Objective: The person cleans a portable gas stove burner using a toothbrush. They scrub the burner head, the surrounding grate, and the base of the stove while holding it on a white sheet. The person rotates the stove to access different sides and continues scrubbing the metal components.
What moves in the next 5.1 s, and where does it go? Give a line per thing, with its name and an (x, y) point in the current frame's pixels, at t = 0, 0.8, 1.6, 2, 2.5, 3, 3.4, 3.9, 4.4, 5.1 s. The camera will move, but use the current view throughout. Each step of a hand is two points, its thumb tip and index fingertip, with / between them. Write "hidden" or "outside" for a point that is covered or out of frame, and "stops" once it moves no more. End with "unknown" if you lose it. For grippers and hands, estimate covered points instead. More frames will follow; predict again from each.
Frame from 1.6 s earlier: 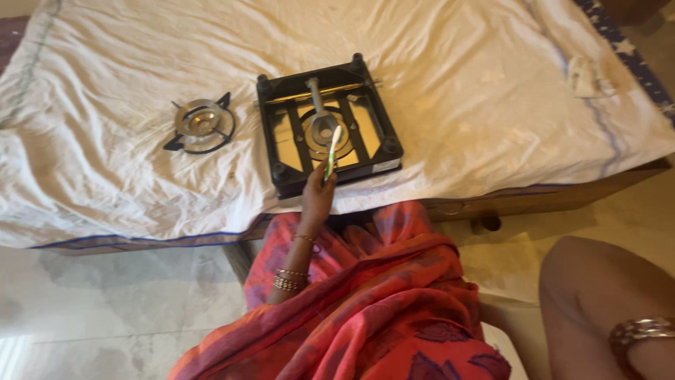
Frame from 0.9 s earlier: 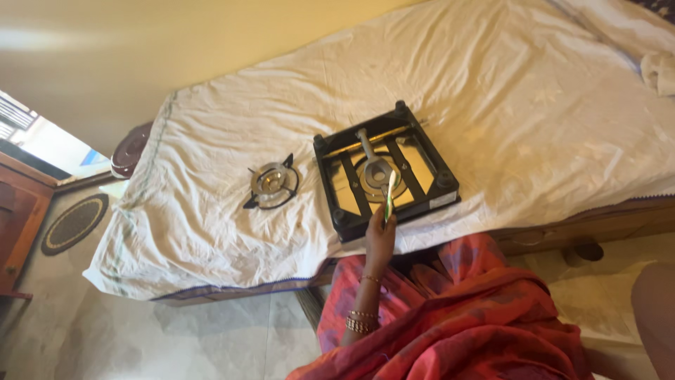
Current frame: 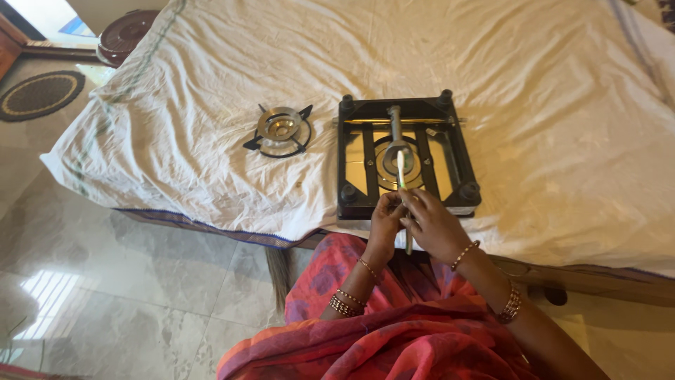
white and green toothbrush: (402, 186) (390, 171) (362, 131) (368, 123) (393, 108) (375, 113) (374, 114) (376, 115) (376, 117) (363, 123)
left hand: (403, 202)/(402, 198) (323, 153)/(323, 146) (347, 159)/(337, 139) (347, 159)/(338, 139) (348, 162)/(339, 139) (347, 158)/(338, 138) (347, 160)/(338, 139) stops
right hand: (403, 216)/(401, 188) (408, 186)/(404, 173) (377, 143)/(367, 128) (382, 133)/(372, 121) (405, 121)/(396, 107) (388, 128)/(378, 113) (386, 130)/(377, 115) (388, 127)/(378, 114) (392, 131)/(379, 116) (380, 136)/(367, 123)

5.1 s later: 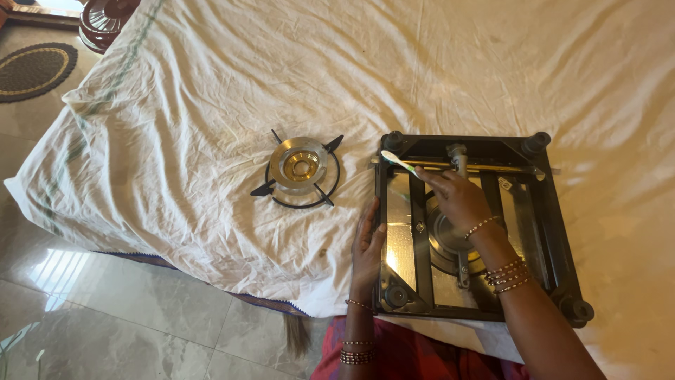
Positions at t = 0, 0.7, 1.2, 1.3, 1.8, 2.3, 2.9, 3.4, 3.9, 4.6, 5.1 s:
white and green toothbrush: (410, 169) (412, 169) (412, 184) (410, 198) (410, 171) (405, 178) (414, 253) (448, 259) (439, 260) (437, 259) (427, 267)
black portable gas stove: (471, 226) (473, 228) (473, 226) (474, 225) (472, 227) (468, 226) (476, 229) (476, 236) (475, 226) (473, 230) (482, 243)
left hand: (384, 227)/(376, 202) (385, 227)/(375, 203) (383, 226)/(375, 202) (384, 226)/(374, 202) (383, 226)/(372, 202) (375, 225)/(366, 200) (360, 254)/(373, 227) (384, 246)/(378, 219) (414, 243)/(412, 237) (400, 245)/(397, 227) (388, 226)/(383, 205)
right hand: (432, 189)/(416, 170) (434, 188)/(418, 169) (438, 200)/(423, 186) (434, 209)/(416, 197) (431, 188)/(416, 171) (426, 192)/(411, 179) (439, 267)/(420, 255) (474, 274)/(449, 258) (459, 276)/(443, 258) (458, 271)/(442, 257) (449, 284)/(432, 267)

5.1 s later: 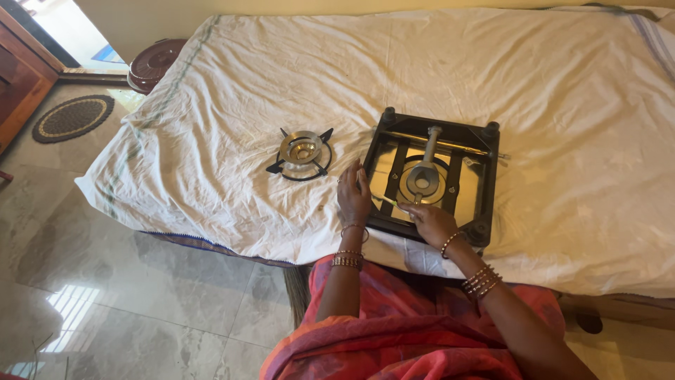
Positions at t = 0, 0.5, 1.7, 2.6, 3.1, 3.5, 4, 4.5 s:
white and green toothbrush: (394, 204) (419, 199) (412, 197) (395, 144) (397, 144) (392, 143) (383, 148) (382, 154)
left hand: (361, 170)/(358, 159) (370, 180)/(334, 176) (368, 189)/(347, 168) (366, 176)/(350, 156) (365, 174)/(350, 157) (366, 175)/(351, 157) (364, 174)/(351, 157) (356, 170)/(348, 157)
right hand: (411, 214)/(398, 204) (435, 219)/(432, 203) (426, 207)/(426, 205) (404, 155)/(400, 142) (405, 158)/(402, 145) (400, 159)/(394, 142) (393, 163)/(385, 144) (396, 170)/(386, 153)

